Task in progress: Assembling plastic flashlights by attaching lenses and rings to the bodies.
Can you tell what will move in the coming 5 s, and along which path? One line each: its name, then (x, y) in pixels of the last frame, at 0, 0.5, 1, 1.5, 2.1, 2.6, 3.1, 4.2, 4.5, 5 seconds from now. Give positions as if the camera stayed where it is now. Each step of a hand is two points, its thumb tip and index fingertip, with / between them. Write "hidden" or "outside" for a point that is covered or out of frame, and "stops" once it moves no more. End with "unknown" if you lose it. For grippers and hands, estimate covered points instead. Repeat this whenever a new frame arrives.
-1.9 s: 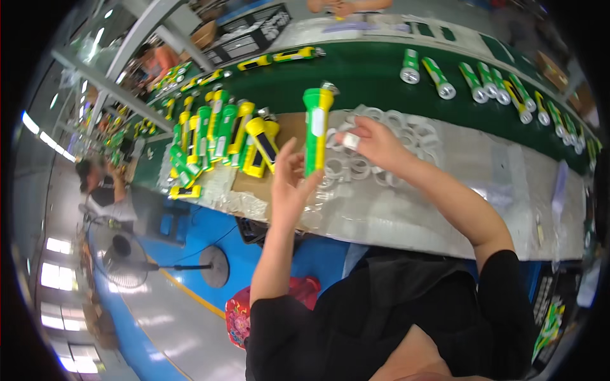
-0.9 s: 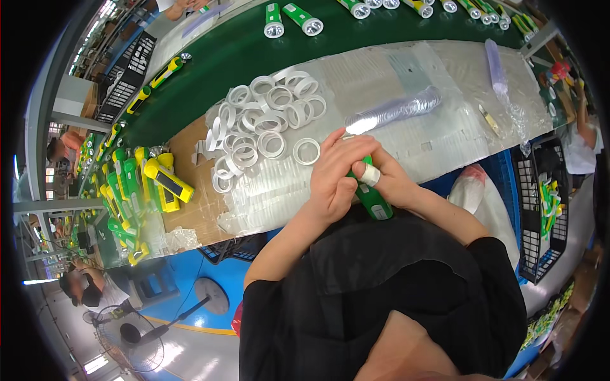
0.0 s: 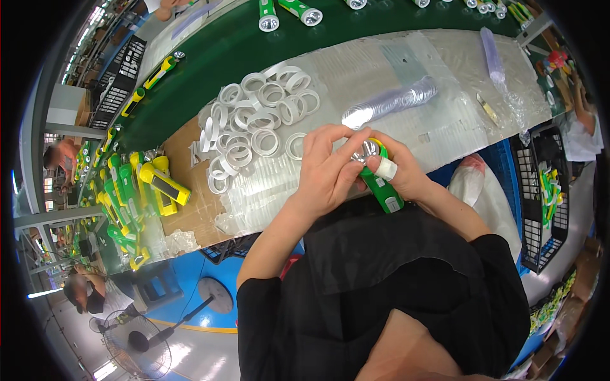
green and yellow flashlight: (381, 181) (370, 168) (345, 141) (341, 145) (363, 136) (359, 140) (365, 129) outside outside outside
green and yellow flashlight: (164, 184) (164, 184) (164, 184) (164, 184) (164, 184) (164, 184) (164, 184) (163, 181) (194, 146) (374, 173)
white plastic ring: (298, 146) (290, 136) (281, 127) (320, 126) (369, 111) (368, 109) (378, 111) (363, 2) stops
clear plastic lens: (365, 150) (371, 136) (339, 120) (328, 124) (370, 108) (370, 106) (379, 106) (365, 19) (361, 3) (361, 3)
left hand: (359, 162)/(365, 130) (329, 151)/(311, 120) (289, 139)/(273, 109) (330, 158)/(320, 125) (377, 139)/(365, 113) (372, 132)/(368, 106) (376, 136)/(373, 102) (180, 179)/(156, 180) (213, 148)/(175, 142) (343, 118)/(350, 96)
right hand: (367, 156)/(352, 141) (372, 143)/(346, 128) (331, 134)/(317, 110) (329, 140)/(318, 101) (391, 127)/(368, 102) (375, 129)/(372, 87) (365, 129)/(367, 95) (361, 4)/outside (300, 58)/(290, 52) (362, 179)/(347, 146)

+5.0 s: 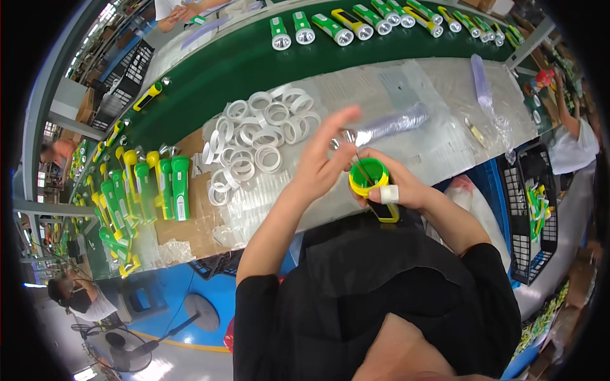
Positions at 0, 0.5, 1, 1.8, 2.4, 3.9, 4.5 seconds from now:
green and yellow flashlight: (376, 190) (375, 201) (389, 185) (341, 175) (331, 159) (356, 165) (372, 180)
white plastic ring: (268, 159) (268, 159) (268, 159) (268, 159) (310, 136) (364, 133) (411, 147)
clear plastic lens: hidden hidden (343, 142) (341, 148) (319, 138) (364, 132) (414, 144)
left hand: (349, 138)/(355, 119) (374, 191)/(375, 158) (347, 153)/(341, 125) (299, 160)/(271, 135) (315, 157)/(307, 138) (371, 154)/(364, 132) (387, 202)/(381, 133)
right hand: (365, 195)/(350, 166) (360, 183)/(353, 156) (387, 156)/(370, 149) (340, 150)/(323, 144) (317, 155)/(308, 125) (378, 141)/(388, 111) (403, 164)/(391, 120)

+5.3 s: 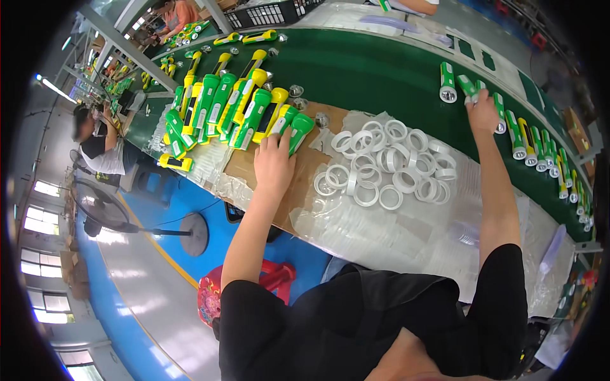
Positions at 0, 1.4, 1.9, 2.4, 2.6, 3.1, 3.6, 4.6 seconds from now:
green and yellow flashlight: (297, 133) (449, 296) (461, 288) (438, 289) (434, 280) (453, 248) (452, 253) (461, 263)
white plastic ring: (390, 197) (390, 197) (390, 197) (390, 197) (390, 197) (399, 183) (459, 227) (476, 249)
clear plastic lens: hidden hidden (451, 224) (446, 263) (443, 251) (455, 228) (453, 224) (475, 246)
left hand: (292, 154)/(288, 126) (455, 281)/(472, 267) (447, 232)/(460, 208) (443, 266)/(458, 257) (438, 259)/(451, 241) (404, 205)/(407, 176) (446, 247)/(459, 228) (462, 261)/(477, 245)
right hand: (467, 99)/(480, 95) (455, 262)/(454, 241) (477, 265)/(466, 246) (439, 266)/(430, 247) (445, 249)/(440, 227) (452, 235)/(449, 207) (445, 239)/(453, 205) (477, 263)/(484, 246)

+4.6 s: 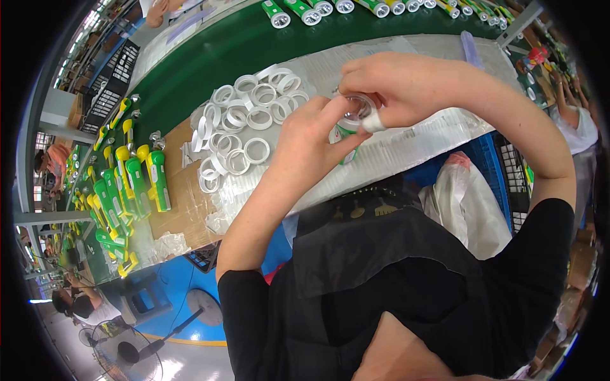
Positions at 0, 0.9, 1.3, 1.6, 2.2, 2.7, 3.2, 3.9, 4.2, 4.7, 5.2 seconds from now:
green and yellow flashlight: (349, 136) (350, 135) (353, 128) (374, 122) outside (277, 15) stops
green and yellow flashlight: (159, 180) (159, 180) (159, 180) (159, 180) (159, 180) (169, 144) (347, 170) (373, 162) (388, 157) (379, 164) (369, 138)
white plastic ring: (356, 111) (355, 102) (364, 105) (410, 89) outside (288, 21) stops
clear plastic lens: (356, 110) (355, 101) (365, 104) (414, 87) outside (288, 21) stops
clear plastic lens: hidden hidden hidden hidden hidden hidden hidden hidden (337, 117) (368, 145) (366, 113)
left hand: (360, 134)/(354, 108) (363, 124)/(359, 99) (362, 130)/(365, 103) (381, 171)/(369, 86) (181, 126)/(154, 116) (184, 152)/(159, 144) (310, 99)/(317, 85) (351, 126)/(350, 103) (344, 126)/(333, 98) (364, 158)/(368, 130) (321, 101)/(324, 72)
right hand: (372, 122)/(361, 101) (353, 112)/(367, 77) (361, 125)/(364, 89) (403, 116)/(370, 58) (286, 1)/outside (242, 69)/(236, 68) (334, 148)/(310, 151) (362, 132)/(349, 126) (389, 125)/(367, 120) (367, 156)/(354, 136) (375, 115)/(348, 106)

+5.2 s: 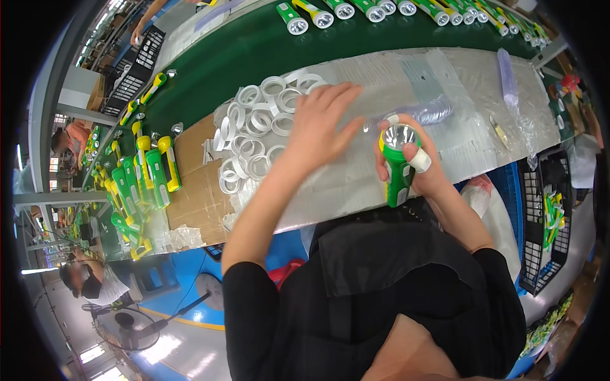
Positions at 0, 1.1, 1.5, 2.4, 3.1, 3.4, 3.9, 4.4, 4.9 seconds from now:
green and yellow flashlight: (398, 167) (370, 154) (383, 149) (380, 151) (378, 150) (398, 146) (300, 47) (298, 11) (309, 17)
green and yellow flashlight: (157, 177) (157, 177) (157, 177) (157, 177) (157, 177) (157, 177) (157, 177) (157, 177) (185, 159)
white plastic ring: (276, 155) (362, 129) (396, 127) (390, 118) (395, 125) (433, 124) (324, 23) (313, 17) (322, 26)
clear plastic lens: (399, 138) (364, 130) (395, 125) (389, 117) (395, 122) (435, 119) (351, 40) (314, 17) (322, 26)
left hand: (352, 115)/(358, 86) (360, 164)/(365, 125) (397, 152)/(394, 122) (394, 142)/(394, 116) (391, 140)/(395, 111) (404, 172)/(388, 90) (278, 85)/(244, 56) (172, 188)/(152, 182) (194, 174)/(180, 165)
right hand: (408, 145)/(381, 126) (371, 147)/(372, 103) (420, 139)/(401, 117) (383, 137)/(407, 99) (391, 134)/(396, 106) (421, 140)/(414, 104) (309, 19)/(309, 14) (301, 17)/(317, 5) (262, 100)/(253, 95)

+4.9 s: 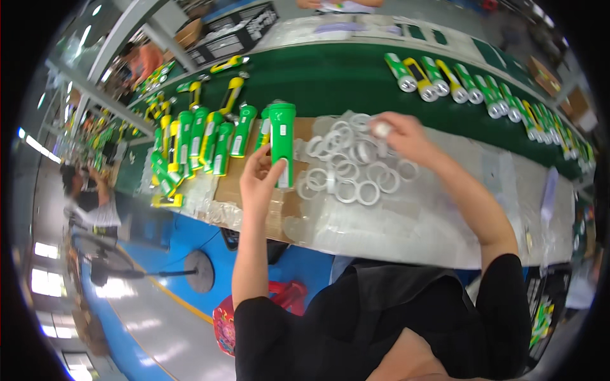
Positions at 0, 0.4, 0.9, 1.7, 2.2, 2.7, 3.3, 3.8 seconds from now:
green and yellow flashlight: (282, 143) (432, 221) (448, 268) (473, 261) (456, 262) (465, 228) (454, 218) (466, 226)
white plastic ring: hidden hidden (391, 180) (391, 180) (391, 180) (417, 187) (459, 201) (474, 210)
clear plastic lens: hidden hidden hidden (441, 199) (455, 241) (464, 211) (447, 200) (464, 207)
left hand: (283, 162)/(270, 145) (391, 169)/(398, 162) (460, 264)/(471, 235) (445, 212)/(451, 186) (450, 246)/(463, 232) (403, 181)/(398, 157) (444, 229)/(448, 204) (449, 235)/(464, 207)
right hand: (378, 134)/(371, 126) (432, 203)/(409, 187) (428, 247)/(427, 221) (481, 249)/(469, 229) (450, 247)/(444, 226) (467, 219)/(453, 193) (445, 210)/(443, 181) (459, 228)/(480, 188)

